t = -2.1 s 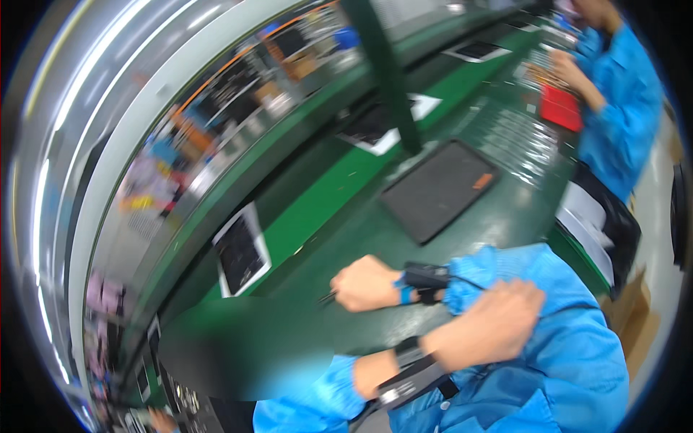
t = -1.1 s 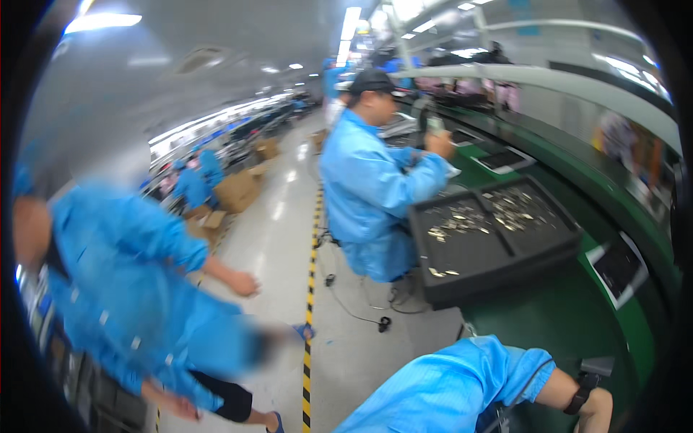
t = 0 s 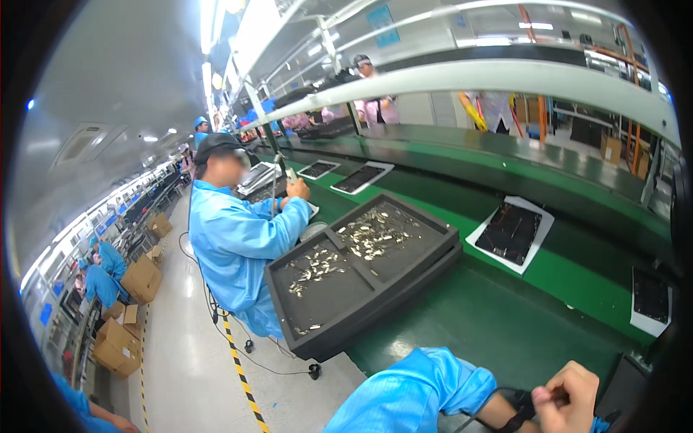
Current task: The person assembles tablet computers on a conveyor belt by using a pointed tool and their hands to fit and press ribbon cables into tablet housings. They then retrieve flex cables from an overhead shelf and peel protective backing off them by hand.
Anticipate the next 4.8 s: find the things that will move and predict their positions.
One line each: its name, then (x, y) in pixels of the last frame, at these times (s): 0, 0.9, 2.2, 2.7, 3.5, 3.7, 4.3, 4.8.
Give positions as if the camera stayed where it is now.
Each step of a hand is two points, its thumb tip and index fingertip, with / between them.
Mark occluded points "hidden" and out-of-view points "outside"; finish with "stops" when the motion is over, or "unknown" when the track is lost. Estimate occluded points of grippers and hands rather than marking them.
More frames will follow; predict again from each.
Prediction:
black pointed pry tool: hidden hidden (523, 378) (486, 422) outside (313, 420) hidden hidden
right hand: (537, 399)/(543, 398) (581, 381)/(598, 384) (524, 389)/(535, 394) (469, 427)/(469, 422) outside/(473, 409) outside/(346, 421) unknown

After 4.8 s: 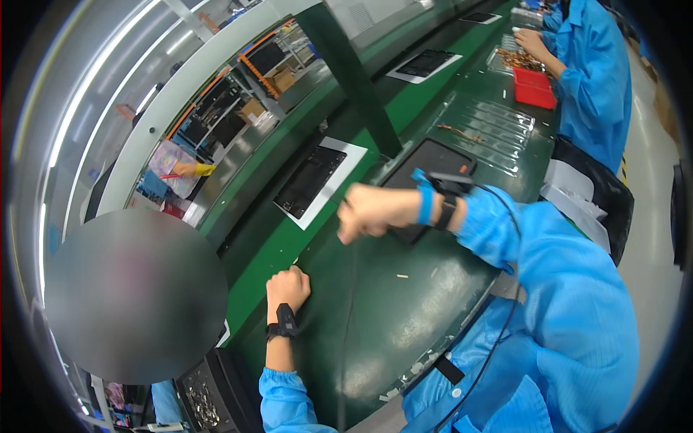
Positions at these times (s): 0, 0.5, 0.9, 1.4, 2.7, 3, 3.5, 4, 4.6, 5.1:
black pointed pry tool: hidden (461, 231) hidden hidden (349, 219) (346, 197) (360, 301) (354, 303) (349, 301) (380, 311)
black tablet housing: (310, 181) (307, 183) (309, 185) (307, 184) (393, 336) (390, 331) (411, 319) stops
white foam sheet: (318, 183) (315, 183) (317, 186) (317, 185) (405, 332) (400, 327) (411, 313) stops
orange ribbon flex cable: (460, 133) (460, 133) (446, 123) (442, 102) (346, 274) (351, 261) (394, 328) (377, 323) stops
left hand: (300, 273)/(294, 281) (297, 209)/(283, 228) (284, 223)/(281, 231) (294, 208)/(285, 213) (358, 326)/(353, 323) (354, 335)/(342, 321) (334, 314)/(332, 311) (338, 328)/(338, 319) (341, 332)/(341, 324) (341, 336)/(345, 318)
right hand: (339, 240)/(359, 233) (447, 243)/(454, 240) (451, 127)/(453, 122) (441, 100)/(440, 97) (322, 261)/(328, 254) (321, 242)/(328, 238) (358, 321)/(370, 322) (359, 314)/(375, 314) (355, 314)/(376, 317) (374, 324)/(400, 318)

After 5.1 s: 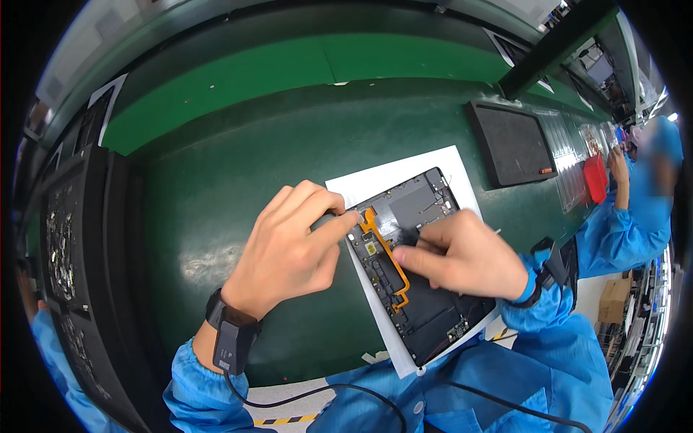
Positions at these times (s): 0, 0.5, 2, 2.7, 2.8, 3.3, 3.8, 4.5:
black pointed pry tool: (412, 241) (407, 262) (408, 276) (403, 276) (406, 272) (394, 277) (404, 279) (417, 291)
orange ribbon flex cable: (389, 255) (386, 256) (377, 260) (373, 259) (375, 256) (372, 253) (378, 264) (380, 266)
left hand: (318, 239)/(352, 217) (319, 240)/(359, 218) (305, 256)/(334, 227) (311, 247)/(328, 224) (317, 248)/(336, 223) (340, 269)/(366, 243) stops
right hand: (400, 256)/(427, 265) (395, 270)/(406, 290) (396, 281)/(405, 293) (390, 276)/(402, 294) (393, 278)/(403, 290) (386, 280)/(402, 294) (385, 283)/(405, 301) (392, 296)/(414, 309)

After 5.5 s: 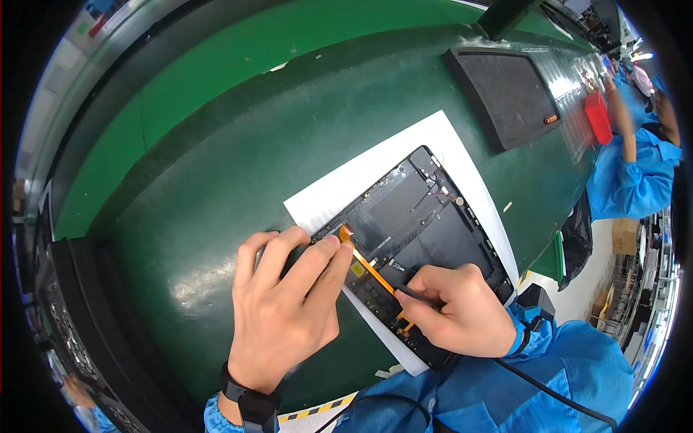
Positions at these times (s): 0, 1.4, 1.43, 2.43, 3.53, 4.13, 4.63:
black pointed pry tool: (420, 298) (403, 313) (397, 319) (435, 336) (562, 128) (424, 336) (395, 388)
orange ribbon flex cable: (376, 275) (370, 275) (369, 276) (390, 273) (370, 283) (378, 290) (378, 287)
small orange stick: (550, 119) (550, 119) (550, 119) (550, 119) (530, 136) hidden hidden
left hand: (320, 278)/(341, 250) (319, 282)/(342, 248) (317, 282)/(342, 248) (329, 275)/(358, 240) (337, 321)/(371, 299) (343, 310)/(361, 280) (344, 313)/(359, 281)
right hand: (403, 298)/(417, 306) (410, 306)/(382, 271) (414, 307)/(380, 273) (433, 312)/(417, 308) (541, 140)/(539, 138) (409, 321)/(395, 315) (400, 334)/(388, 326)

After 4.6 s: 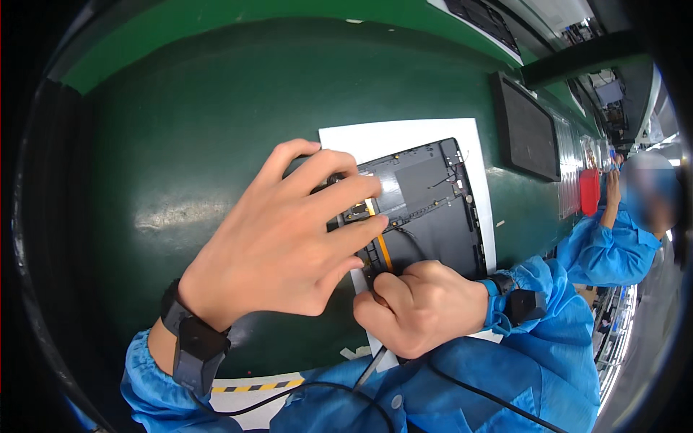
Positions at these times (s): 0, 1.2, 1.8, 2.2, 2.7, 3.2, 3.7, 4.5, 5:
black pointed pry tool: (370, 368) (460, 275) (464, 285) (470, 284) (505, 243) (493, 248) (491, 256) hidden hidden
black tablet housing: (414, 233) (414, 233) (414, 233) (414, 233) (406, 246) (275, 62) outside outside outside
white foam sheet: (409, 225) (409, 225) (409, 225) (409, 225) (403, 233) (285, 64) outside outside outside
black tablet housing: (482, 19) (482, 19) (482, 19) (482, 19) (482, 19) (482, 19) (482, 19) outside (392, 137)
white foam sheet: (476, 24) (476, 24) (476, 24) (476, 24) (476, 24) (476, 24) (476, 24) outside (381, 142)
orange ribbon flex cable: (382, 249) (387, 248) (398, 256) (423, 259) (438, 237) outside hidden hidden hidden
orange ribbon flex cable: hidden hidden hidden hidden hidden hidden (586, 133) (568, 134) (565, 134)
small white backing strip: hidden (383, 288) (387, 303) (397, 301) (461, 241) (454, 256) (462, 270) hidden hidden
left hand: (340, 267)/(373, 232) (354, 298)/(360, 279) (357, 294)/(362, 279) (361, 288)/(369, 270) (345, 285)/(342, 292) (210, 39)/(203, 14) outside outside (418, 312)/(414, 245)
right hand: (384, 309)/(378, 296) (398, 287)/(410, 286) (402, 294)/(407, 295) (419, 294)/(423, 292) (473, 236)/(475, 235) (465, 250)/(463, 245) (470, 260)/(468, 261) (567, 142)/(564, 138) (561, 137)/(559, 132)

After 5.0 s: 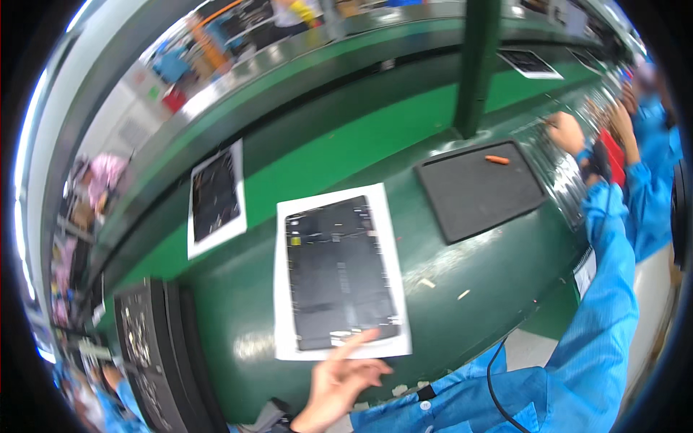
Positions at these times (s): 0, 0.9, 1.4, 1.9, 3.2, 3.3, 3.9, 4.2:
black pointed pry tool: hidden (640, 232) (435, 202) hidden (364, 332) (366, 331) (384, 322) (383, 321)
black tablet housing: (339, 273) (388, 321) (397, 308) stops
white foam sheet: (340, 275) (386, 319) (396, 306) stops
orange ribbon flex cable: (545, 123) (609, 226) (388, 273) (352, 346) (337, 306) stops
left hand: (372, 374)/(371, 333) (293, 310)/(306, 294) (294, 315)/(310, 299) (302, 312)/(310, 296) (325, 318)/(328, 297) (325, 317)/(328, 295) (322, 318)/(334, 291) (320, 316)/(336, 290)
right hand: (545, 127)/(543, 123) (618, 217)/(610, 176) (404, 243)/(411, 229) (348, 317)/(365, 321) (349, 334)/(369, 342) (349, 332)/(368, 340) (370, 324)/(381, 338) (370, 324)/(382, 338)

